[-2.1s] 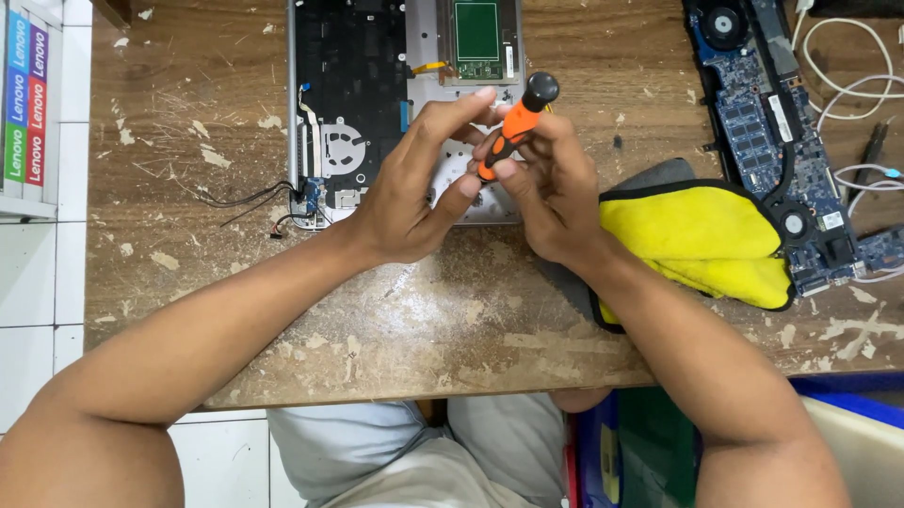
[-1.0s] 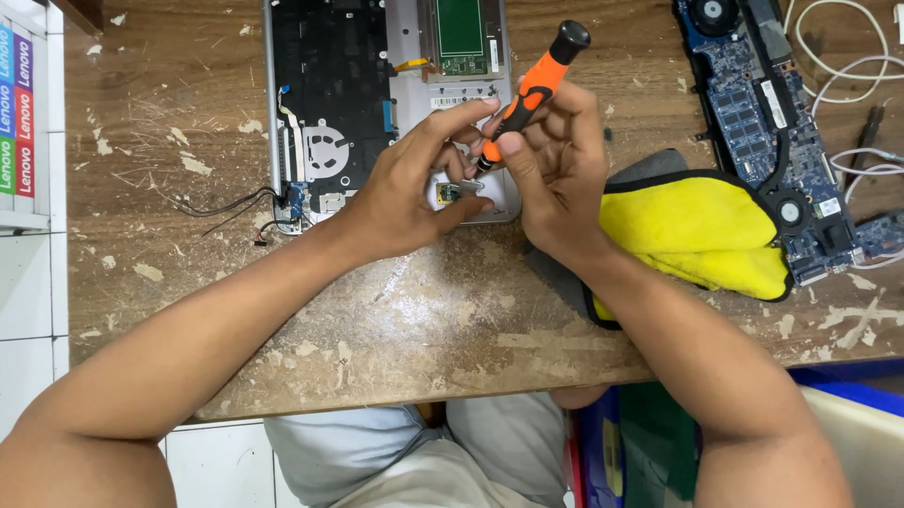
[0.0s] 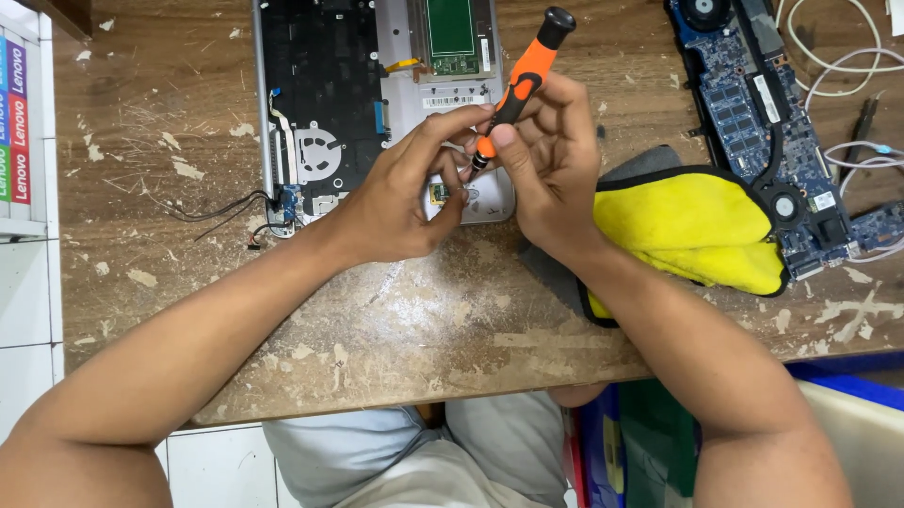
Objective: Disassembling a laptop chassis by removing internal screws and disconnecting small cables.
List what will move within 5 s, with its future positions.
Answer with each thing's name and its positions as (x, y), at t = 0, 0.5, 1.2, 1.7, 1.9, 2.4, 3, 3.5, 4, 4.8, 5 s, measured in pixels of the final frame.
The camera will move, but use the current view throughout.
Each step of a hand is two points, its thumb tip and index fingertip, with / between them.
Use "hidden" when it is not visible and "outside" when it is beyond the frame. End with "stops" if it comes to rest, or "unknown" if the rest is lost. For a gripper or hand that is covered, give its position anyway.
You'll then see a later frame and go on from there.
orange and black screwdriver: (520, 89) (519, 89) (525, 85) (529, 81) (527, 80) (530, 77) (532, 75) (531, 75) (539, 73) (496, 70) (523, 69)
left hand: (459, 200)/(487, 117) (469, 202)/(487, 119) (473, 191)/(477, 116) (472, 186)/(480, 121) (472, 187)/(474, 165) (476, 181)/(476, 176) (476, 184)/(477, 186) (479, 188)/(478, 184) (470, 194)/(463, 194) (412, 188)/(407, 181) (407, 189)/(404, 182)
right hand: (500, 129)/(517, 86) (499, 128)/(517, 85) (501, 125)/(521, 85) (506, 118)/(527, 82) (506, 119)/(529, 79) (507, 114)/(531, 79) (508, 115)/(530, 77) (506, 114)/(526, 80) (514, 107)/(533, 73) (508, 130)/(523, 103) (538, 127)/(548, 96)

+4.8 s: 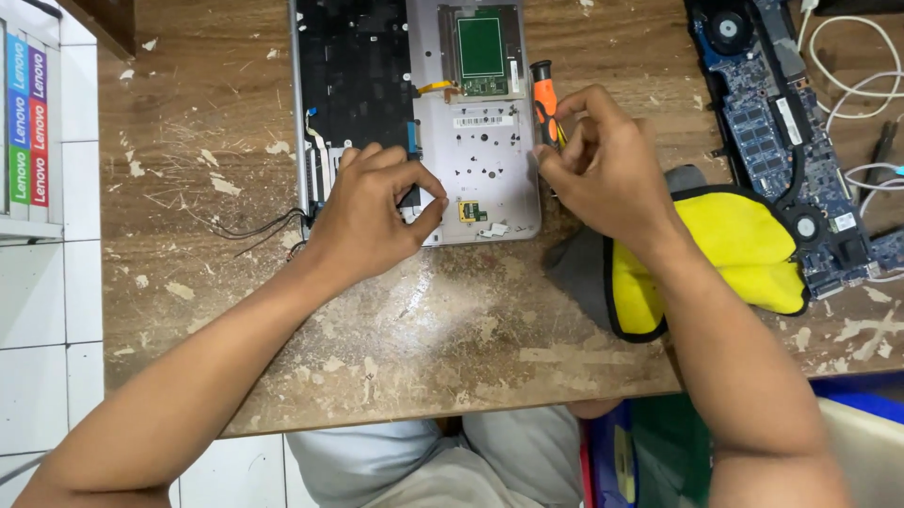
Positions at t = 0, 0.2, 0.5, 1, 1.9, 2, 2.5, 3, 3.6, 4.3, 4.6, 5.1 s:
orange and black screwdriver: (547, 113) (570, 110) (580, 110) (551, 145) (539, 144) stops
yellow toothbrush: (561, 135) (561, 135) (561, 135) (567, 138) (577, 141) (580, 140) (543, 203) (515, 192) (478, 181) (466, 168) (463, 178) (472, 210)
left hand: (443, 209)/(440, 202) (439, 210)/(437, 204) (436, 209)/(436, 202) (434, 206)/(435, 203) (473, 225)/(472, 190) (472, 223)/(470, 193) (473, 212)/(462, 178) (464, 217)/(457, 177) (468, 224)/(459, 152) (469, 230)/(452, 141) (468, 235)/(453, 142) (468, 238)/(452, 142)
right hand: (538, 154)/(554, 129) (567, 152)/(578, 122) (582, 149)/(590, 128) (547, 181)/(556, 154) (568, 147)/(585, 132) (572, 144)/(587, 131) (528, 184)/(516, 173) (522, 192)/(508, 181) (508, 203)/(498, 202) (508, 198)/(499, 196) (501, 202)/(496, 194) (506, 219)/(495, 218)

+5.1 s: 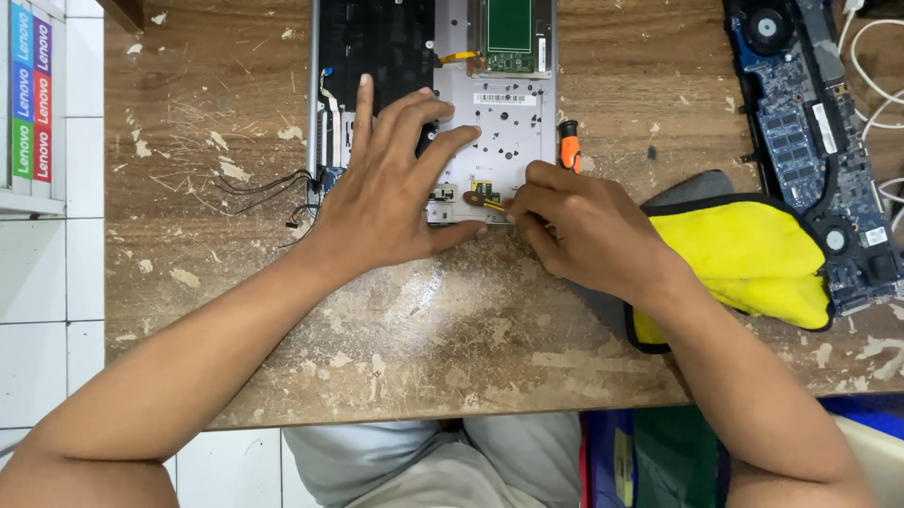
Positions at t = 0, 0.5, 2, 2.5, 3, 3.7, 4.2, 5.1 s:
yellow toothbrush: (506, 210) (510, 197) (486, 207) (503, 260) (504, 243) (511, 247) (510, 222) (532, 193)
right hand: (524, 216)/(512, 215) (521, 204)/(515, 196) (490, 223)/(489, 229) (485, 238)/(492, 251) (489, 223)/(499, 231) (491, 233)/(495, 240) (516, 233)/(518, 237) (540, 194)/(533, 190)

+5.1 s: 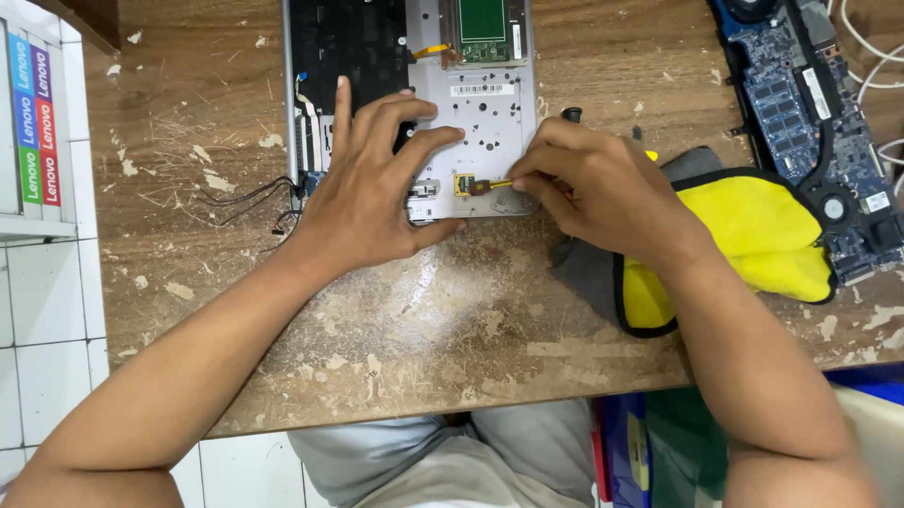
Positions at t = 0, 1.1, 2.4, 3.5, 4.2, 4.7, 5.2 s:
yellow toothbrush: (514, 182) (491, 175) (497, 183) (498, 182) (500, 187) (515, 175) (516, 173)
right hand: (523, 182)/(516, 180) (501, 180)/(495, 176) (497, 190)/(487, 180) (497, 190)/(487, 182) (495, 196)/(489, 188) (500, 181)/(503, 173) (502, 179)/(505, 171)

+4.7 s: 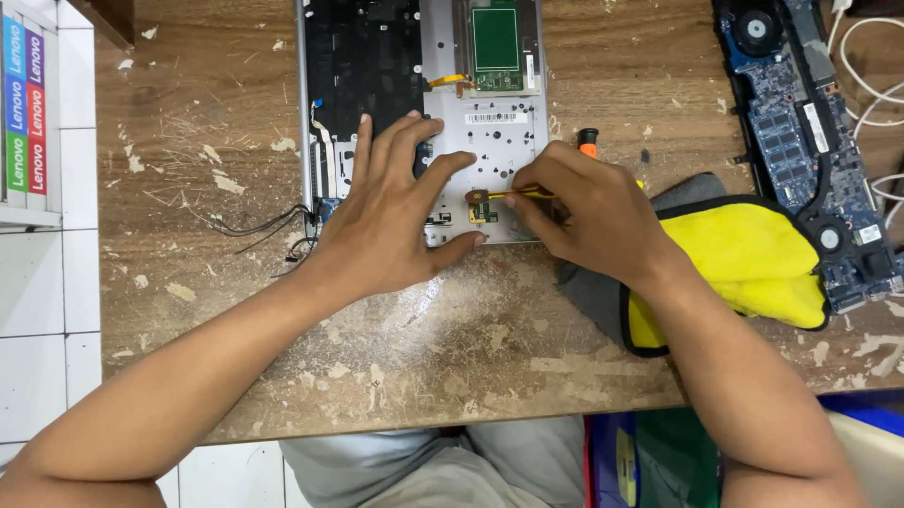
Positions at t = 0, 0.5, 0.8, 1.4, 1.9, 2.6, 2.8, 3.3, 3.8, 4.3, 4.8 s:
yellow toothbrush: (528, 193) (529, 191) (530, 203) (531, 201) (531, 205) (529, 199) (532, 211) stops
right hand: (513, 198)/(516, 191) (514, 196)/(518, 188) (512, 209)/(519, 202) (511, 205)/(517, 198) (510, 210)/(515, 203) (507, 204)/(515, 199) (514, 218)/(517, 213) (511, 211)/(515, 206) (509, 209)/(515, 202) (512, 223)/(514, 216) (510, 218)/(514, 213)

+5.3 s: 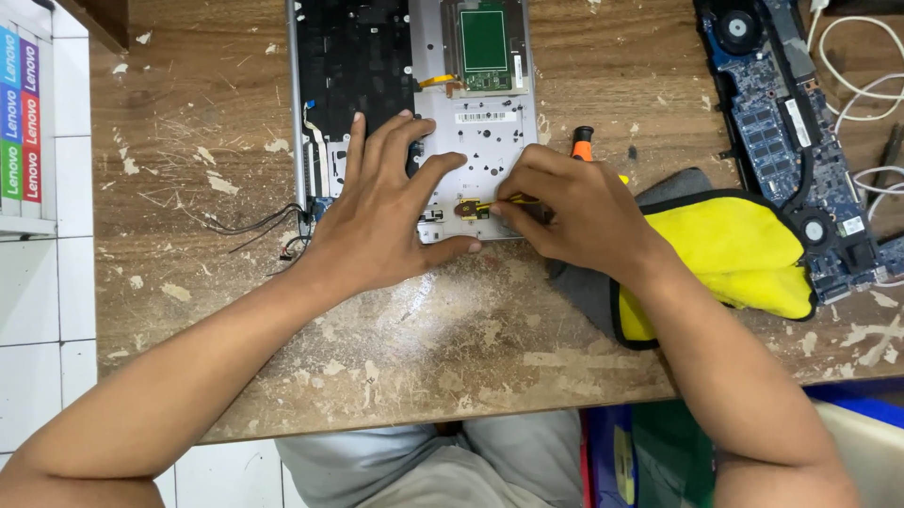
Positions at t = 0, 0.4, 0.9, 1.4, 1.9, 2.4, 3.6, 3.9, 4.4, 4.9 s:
yellow toothbrush: (518, 200) (506, 217) (509, 228) (512, 210) (493, 196) (500, 199) (515, 206) (518, 208) (497, 207) (509, 204)
right hand: (498, 208)/(504, 201) (498, 220)/(505, 218) (509, 234)/(528, 238) (512, 212)/(532, 215) (494, 200)/(516, 204) (501, 202)/(521, 207) (512, 207)/(528, 213) (517, 209)/(538, 213) (497, 208)/(518, 212) (509, 211)/(527, 212)

